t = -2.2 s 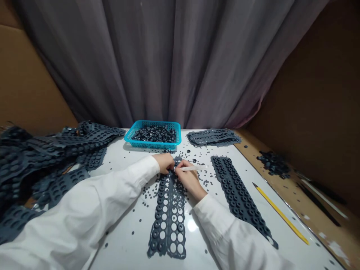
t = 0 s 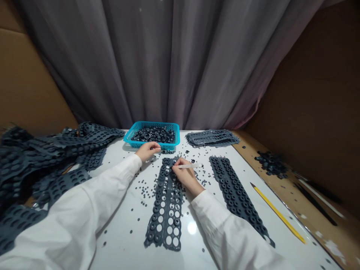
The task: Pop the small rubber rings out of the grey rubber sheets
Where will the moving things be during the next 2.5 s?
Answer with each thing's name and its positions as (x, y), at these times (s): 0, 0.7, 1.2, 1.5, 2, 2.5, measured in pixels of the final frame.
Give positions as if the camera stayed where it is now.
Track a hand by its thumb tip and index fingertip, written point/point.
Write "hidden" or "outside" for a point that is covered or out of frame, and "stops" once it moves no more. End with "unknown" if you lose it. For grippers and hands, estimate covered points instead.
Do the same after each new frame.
right hand: (175, 167)/(176, 169) (177, 160)/(177, 161) stops

